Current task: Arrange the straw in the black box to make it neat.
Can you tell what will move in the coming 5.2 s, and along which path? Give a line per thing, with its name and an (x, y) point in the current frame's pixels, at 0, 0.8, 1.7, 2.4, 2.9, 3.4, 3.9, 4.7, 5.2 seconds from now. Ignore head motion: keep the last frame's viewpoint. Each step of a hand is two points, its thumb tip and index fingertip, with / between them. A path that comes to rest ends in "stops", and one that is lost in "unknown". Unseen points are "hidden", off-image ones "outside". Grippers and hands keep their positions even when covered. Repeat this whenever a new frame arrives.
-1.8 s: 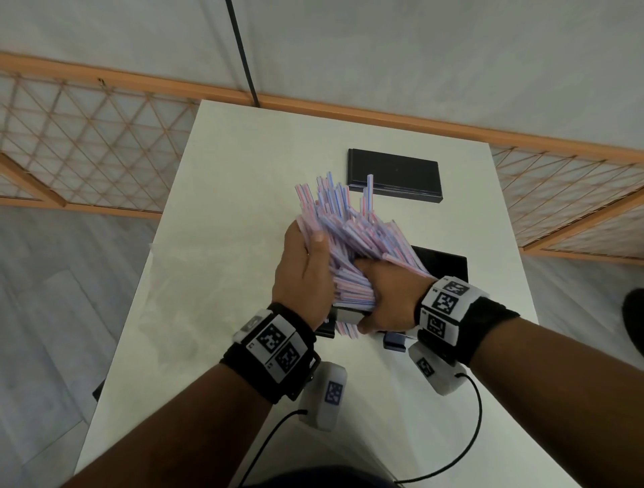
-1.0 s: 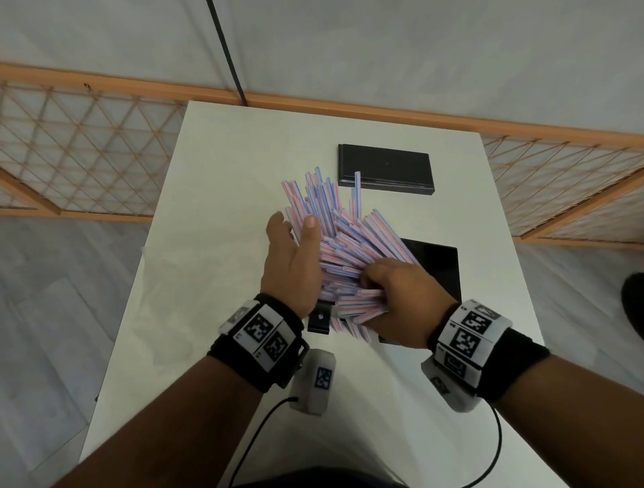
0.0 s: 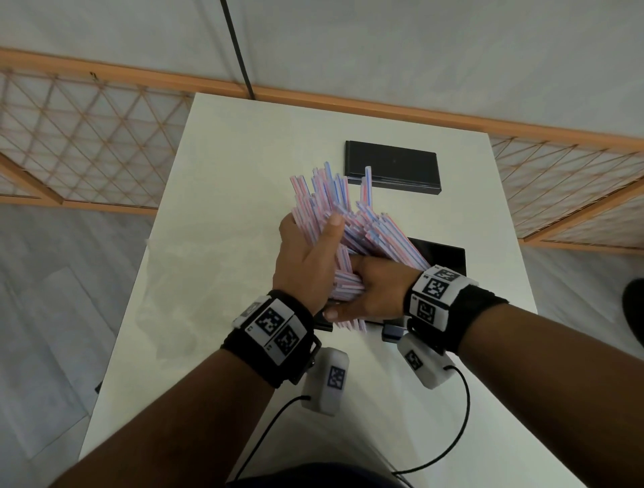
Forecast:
bunch of pink and blue striped straws: (352, 231) (358, 228) (362, 235) (365, 234) (366, 234) (360, 231) (362, 241) (358, 247) (358, 248)
left hand: (337, 210)/(315, 207) (306, 186)/(278, 178) (321, 201)/(282, 197) (319, 211)/(306, 210) (324, 218)/(320, 217) (336, 215)/(318, 207) (293, 201)/(240, 185) (319, 199)/(290, 195) (317, 208)/(294, 200)
right hand: (322, 314)/(331, 282) (317, 297)/(343, 272) (338, 289)/(368, 277) (346, 296)/(371, 296) (326, 317)/(338, 286) (335, 320)/(334, 275) (351, 312)/(370, 287) (382, 293)/(388, 245) (380, 279)/(395, 260)

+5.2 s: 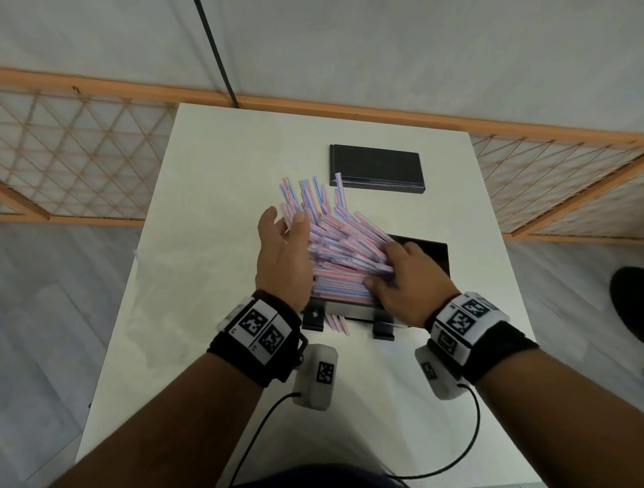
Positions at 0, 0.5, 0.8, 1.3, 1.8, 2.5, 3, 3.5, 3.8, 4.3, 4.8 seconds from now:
bunch of pink and blue striped straws: (342, 248) (340, 248) (343, 245) (344, 241) (341, 242) (341, 231) (345, 240) (344, 238) (346, 235) (346, 235) (343, 240)
left hand: (299, 210)/(278, 203) (289, 204)/(260, 198) (296, 206)/(276, 204) (295, 210)/(276, 204) (302, 208)/(264, 201) (304, 209)/(280, 196) (295, 217)/(269, 206) (305, 215)/(276, 206) (315, 210)/(307, 206) (312, 219)/(270, 203) (306, 219)/(281, 208)
right hand: (365, 277)/(381, 258) (359, 267)/(390, 251) (356, 289)/(368, 297) (333, 303)/(351, 290) (323, 309)/(351, 299) (332, 317)/(329, 271) (343, 316)/(350, 295) (334, 317)/(351, 297) (325, 318)/(331, 284) (325, 312)/(346, 275) (342, 309)/(369, 268)

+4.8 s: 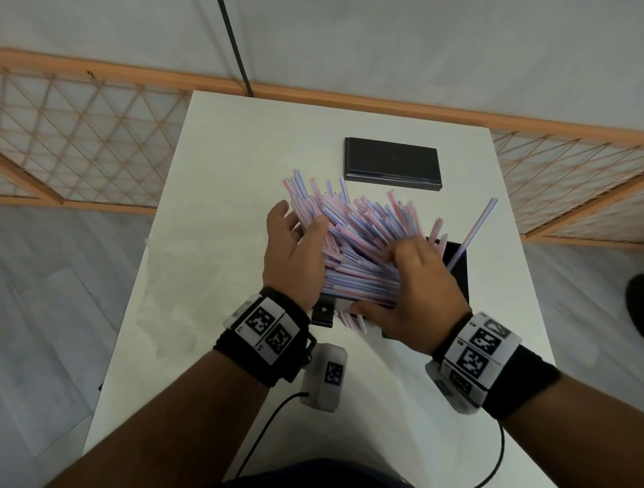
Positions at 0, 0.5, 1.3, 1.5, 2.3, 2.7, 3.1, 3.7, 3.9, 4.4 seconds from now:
left hand: (322, 216)/(295, 203) (321, 215)/(309, 207) (337, 216)/(316, 204) (337, 210)/(320, 204) (293, 199)/(299, 192) (310, 207)/(269, 180) (324, 207)/(293, 186) (312, 195)/(279, 188) (300, 196)/(259, 173) (295, 201)/(279, 194)
right hand: (355, 310)/(384, 269) (352, 306)/(374, 297) (340, 309)/(357, 289) (338, 309)/(365, 296) (341, 318)/(341, 272) (346, 313)/(364, 272) (338, 321)/(344, 284) (324, 304)/(350, 274) (330, 302)/(357, 280) (339, 303)/(349, 259)

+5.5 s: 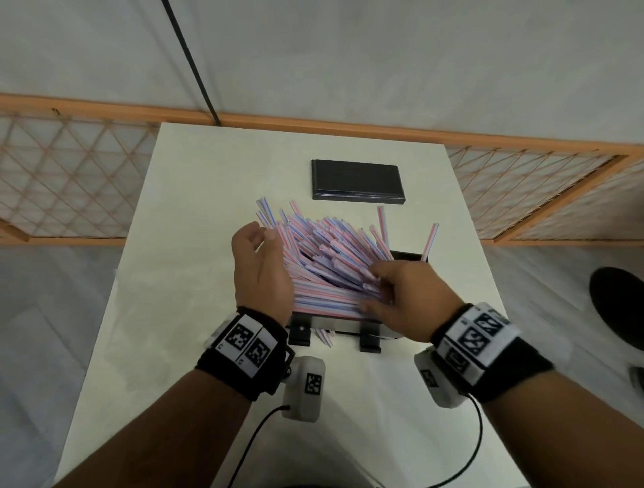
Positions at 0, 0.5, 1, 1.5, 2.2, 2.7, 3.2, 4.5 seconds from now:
bunch of pink and blue striped straws: (328, 265) (330, 264) (335, 266) (332, 264) (330, 264) (327, 265) (325, 260) (326, 250)
left hand: (269, 232)/(263, 223) (264, 232)/(259, 223) (269, 231)/(264, 222) (269, 230)/(260, 223) (273, 229)/(267, 222) (268, 231)/(264, 224) (265, 228)/(259, 222) (297, 225)/(268, 213)
right hand: (364, 304)/(383, 298) (371, 278)/(397, 282) (416, 248)/(406, 237) (373, 277)/(403, 226) (361, 248)/(372, 246) (385, 288)/(370, 271) (334, 303)/(355, 310) (338, 329)/(309, 298)

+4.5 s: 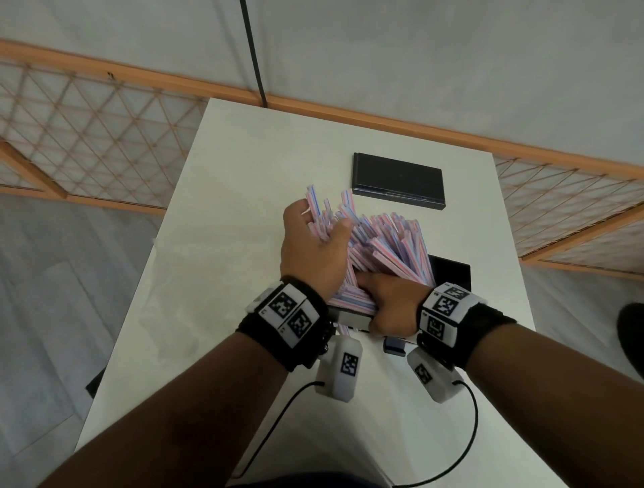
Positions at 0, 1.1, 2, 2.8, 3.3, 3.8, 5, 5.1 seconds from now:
bunch of pink and blue striped straws: (370, 250) (373, 256) (377, 247) (374, 249) (368, 254) (379, 264) stops
single pink striped straw: hidden (357, 360) (357, 360) (357, 360) (357, 360) (357, 360) (353, 362) (359, 376)
left hand: (345, 219)/(318, 204) (338, 227)/(316, 222) (338, 230)/(325, 233) (351, 236)/(326, 229) (332, 231)/(311, 227) (354, 226)/(300, 212) (348, 243)/(322, 224) (347, 241)/(322, 224)
right hand: (372, 330)/(343, 294) (375, 332)/(388, 321) (351, 347)/(359, 313) (347, 332)/(350, 296) (357, 327)/(366, 300) (414, 308)/(429, 292) (354, 387)/(361, 391) (360, 404)/(365, 407)

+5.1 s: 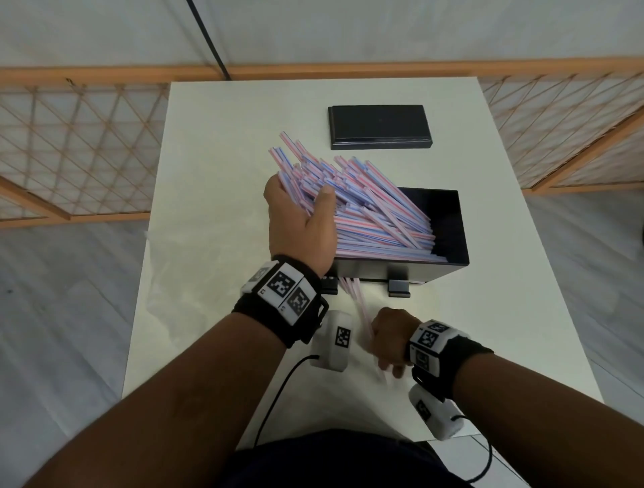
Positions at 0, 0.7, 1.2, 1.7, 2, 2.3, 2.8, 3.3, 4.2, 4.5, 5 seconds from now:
single pink striped straw: (368, 324) (430, 141) hidden hidden hidden hidden hidden hidden hidden hidden hidden
single pink and blue striped straw: hidden (349, 290) (349, 290) (347, 288) (352, 285) (362, 312) (426, 171) hidden hidden hidden hidden
single pale striped straw: hidden hidden hidden hidden hidden (343, 285) (343, 285) (343, 285) (357, 292) (352, 285) (365, 335)
left hand: (321, 187)/(294, 176) (290, 177)/(270, 176) (305, 175)/(288, 172) (313, 183)/(292, 173) (311, 184)/(291, 175) (309, 183)/(289, 174) (299, 179)/(285, 173) (295, 177)/(283, 172) (304, 181)/(290, 173) (303, 182)/(291, 175) (302, 184)/(293, 180)
right hand: (372, 348)/(378, 351) (402, 214)/(402, 221) (367, 309)/(379, 309) (345, 297)/(351, 300) (342, 289)/(354, 292) (366, 342)/(381, 349) (390, 219)/(397, 234) (388, 253)/(396, 249) (351, 307)/(366, 308) (343, 290)/(355, 296) (374, 362)/(383, 371)

